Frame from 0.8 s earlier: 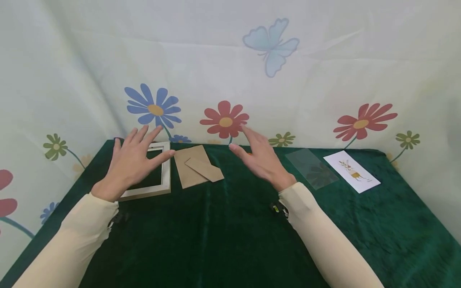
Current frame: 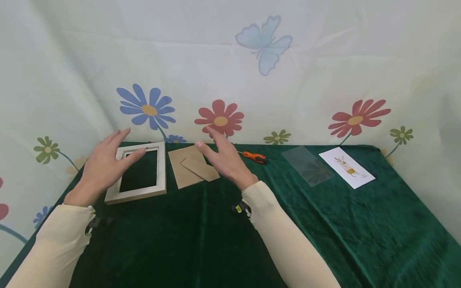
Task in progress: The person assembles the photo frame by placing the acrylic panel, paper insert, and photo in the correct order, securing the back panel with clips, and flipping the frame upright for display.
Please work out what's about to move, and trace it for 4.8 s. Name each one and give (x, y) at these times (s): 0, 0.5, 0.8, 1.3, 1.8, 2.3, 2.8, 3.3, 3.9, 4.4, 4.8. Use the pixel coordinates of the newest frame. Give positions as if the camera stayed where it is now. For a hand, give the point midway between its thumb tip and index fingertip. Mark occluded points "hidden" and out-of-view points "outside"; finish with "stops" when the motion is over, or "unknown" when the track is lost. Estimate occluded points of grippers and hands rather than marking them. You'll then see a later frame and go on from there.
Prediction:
white photo frame: (138, 171) (138, 171) (138, 171) (138, 171) (138, 171) (138, 171) (140, 166) (138, 165) (158, 161) (191, 163) (213, 167)
left hand: (135, 139) (125, 141) (122, 144) (119, 149) (112, 154) (115, 161) (116, 157) (116, 153) (134, 148) (165, 149) (188, 154)
right hand: (198, 136) (178, 138) (172, 140) (163, 152) (159, 163) (159, 166) (161, 160) (162, 156) (180, 150) (211, 151) (233, 157)

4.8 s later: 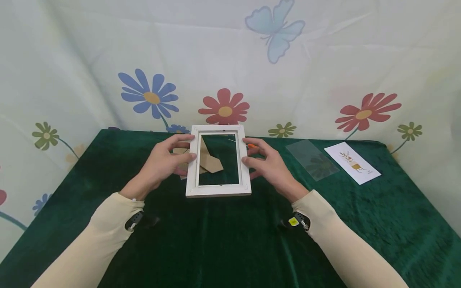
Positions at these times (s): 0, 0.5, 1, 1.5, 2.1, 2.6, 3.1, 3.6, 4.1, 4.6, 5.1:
white photo frame: (218, 159) (242, 167) (251, 176) (250, 181) stops
left hand: (192, 146) (215, 153) (225, 161) (226, 166) (226, 168) (227, 169) stops
right hand: (238, 149) (260, 155) (267, 158) (265, 163) (266, 165) stops

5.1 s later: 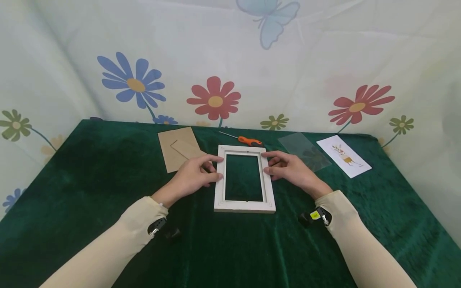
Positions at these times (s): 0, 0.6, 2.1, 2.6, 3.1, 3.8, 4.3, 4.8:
right hand: (258, 161) (259, 161) (306, 141) (315, 139) (315, 143) (312, 148) (309, 152) (308, 154)

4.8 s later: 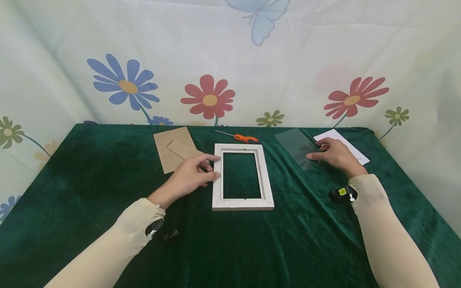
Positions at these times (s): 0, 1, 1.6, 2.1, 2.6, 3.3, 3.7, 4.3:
clear acrylic panel: (299, 149) (301, 148) (309, 150) (308, 135) (294, 132) (265, 142) (252, 150) (243, 157)
right hand: (304, 150) (308, 147) (318, 140) (317, 132) (304, 132) (276, 145) (264, 154) (255, 162)

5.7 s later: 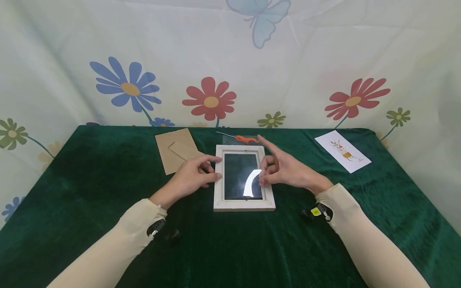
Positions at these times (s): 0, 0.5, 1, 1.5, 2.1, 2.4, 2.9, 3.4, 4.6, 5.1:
clear acrylic panel: (243, 166) (242, 168) (243, 168) (242, 171) (243, 173) stops
right hand: (253, 157) (251, 167) (252, 153) (251, 150) (252, 146) (251, 147) (251, 149) (251, 150) stops

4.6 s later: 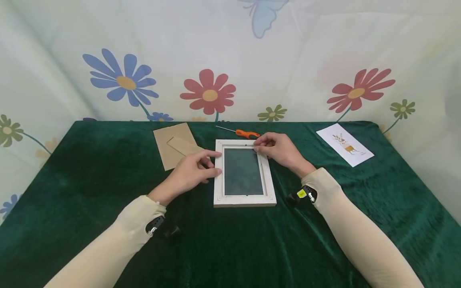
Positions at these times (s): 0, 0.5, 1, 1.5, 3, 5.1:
right hand: (251, 147) (251, 147) (253, 145) (264, 136) (312, 128) (348, 142)

